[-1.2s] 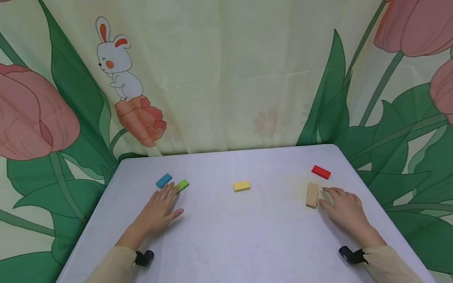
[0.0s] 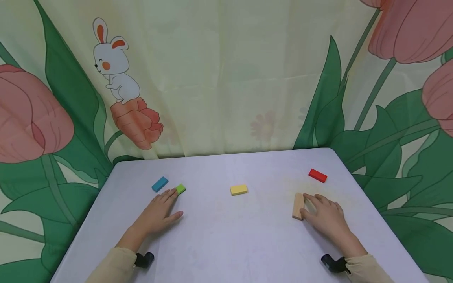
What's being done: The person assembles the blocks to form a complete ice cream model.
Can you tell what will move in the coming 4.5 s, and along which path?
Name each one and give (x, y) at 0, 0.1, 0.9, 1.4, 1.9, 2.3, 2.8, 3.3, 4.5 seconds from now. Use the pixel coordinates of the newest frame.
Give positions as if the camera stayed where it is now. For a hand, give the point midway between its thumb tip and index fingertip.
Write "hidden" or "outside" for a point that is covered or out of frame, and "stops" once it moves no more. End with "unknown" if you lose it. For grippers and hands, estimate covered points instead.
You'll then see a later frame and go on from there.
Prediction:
long plain wooden block: (299, 206) (297, 207) (287, 212) (282, 216) (277, 220) (268, 225) (261, 231) (257, 235) (251, 239)
green block: (179, 190) (179, 190) (182, 192) (183, 192) (183, 192) (183, 192) (185, 192) (194, 192) (208, 194)
left hand: (181, 203) (181, 204) (185, 206) (186, 207) (186, 207) (186, 207) (188, 208) (196, 209) (210, 210)
right hand: (306, 204) (305, 205) (294, 211) (288, 214) (282, 217) (273, 222) (266, 228) (261, 232) (254, 236)

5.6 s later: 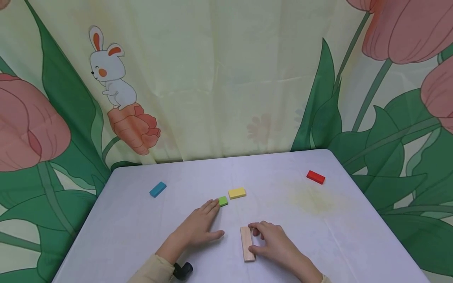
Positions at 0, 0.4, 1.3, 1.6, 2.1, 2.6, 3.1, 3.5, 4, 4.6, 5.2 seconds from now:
green block: (222, 201) (230, 204) (242, 208) (240, 209) (240, 209) (241, 209) (242, 211) (244, 215) (245, 219) (246, 222) (245, 224)
left hand: (224, 219) (232, 222) (243, 228) (237, 214) (230, 209) (231, 206) (231, 209) (232, 213) unknown
right hand: (250, 241) (250, 240) (250, 240) (256, 224) (262, 202) (259, 203) (260, 207) (262, 211) (263, 214) (264, 218) (265, 219)

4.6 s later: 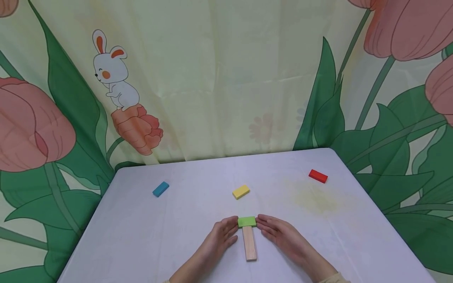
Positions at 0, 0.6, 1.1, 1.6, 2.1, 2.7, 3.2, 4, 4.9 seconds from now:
left hand: (235, 218) (239, 223) (251, 239) (253, 254) stops
right hand: (266, 217) (267, 218) (274, 212) (295, 199) (319, 189) (337, 178) (332, 175) (329, 177) (323, 180)

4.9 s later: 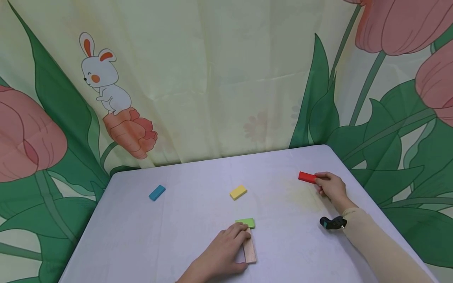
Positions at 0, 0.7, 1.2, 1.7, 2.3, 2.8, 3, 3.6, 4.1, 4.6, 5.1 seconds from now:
red block: (307, 178) (302, 180) (296, 182) (289, 184) (281, 187) (275, 190) (274, 190) (266, 194) (262, 198) (257, 200) (252, 203)
right hand: (319, 177) (313, 180) (307, 182) (300, 183) (292, 186) (286, 188) (284, 188) (276, 192) (272, 196) (267, 199) (261, 200)

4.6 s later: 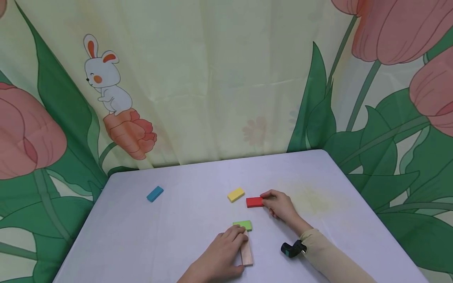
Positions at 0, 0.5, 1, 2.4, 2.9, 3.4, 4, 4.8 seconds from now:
red block: (255, 202) (250, 204) (243, 206) (241, 208) (241, 210) (241, 214) stops
left hand: (249, 256) (249, 257) (249, 256) (231, 206) (232, 210) (235, 215) (239, 221) (253, 246)
right hand: (264, 201) (259, 202) (252, 204) (258, 197) (255, 204) (254, 210) (255, 214) (255, 210)

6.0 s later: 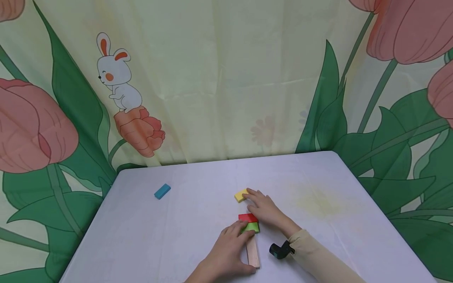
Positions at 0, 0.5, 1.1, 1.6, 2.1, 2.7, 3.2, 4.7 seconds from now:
yellow block: (242, 195) (243, 199) (243, 202) (243, 202) (243, 202) (244, 205) (245, 208) (244, 209)
left hand: (260, 253) (261, 252) (261, 252) (237, 204) (235, 201) (236, 203) (237, 207) (200, 195)
right hand: (249, 202) (247, 205) (247, 209) (258, 196) (255, 201) (256, 206) (256, 209) (249, 239)

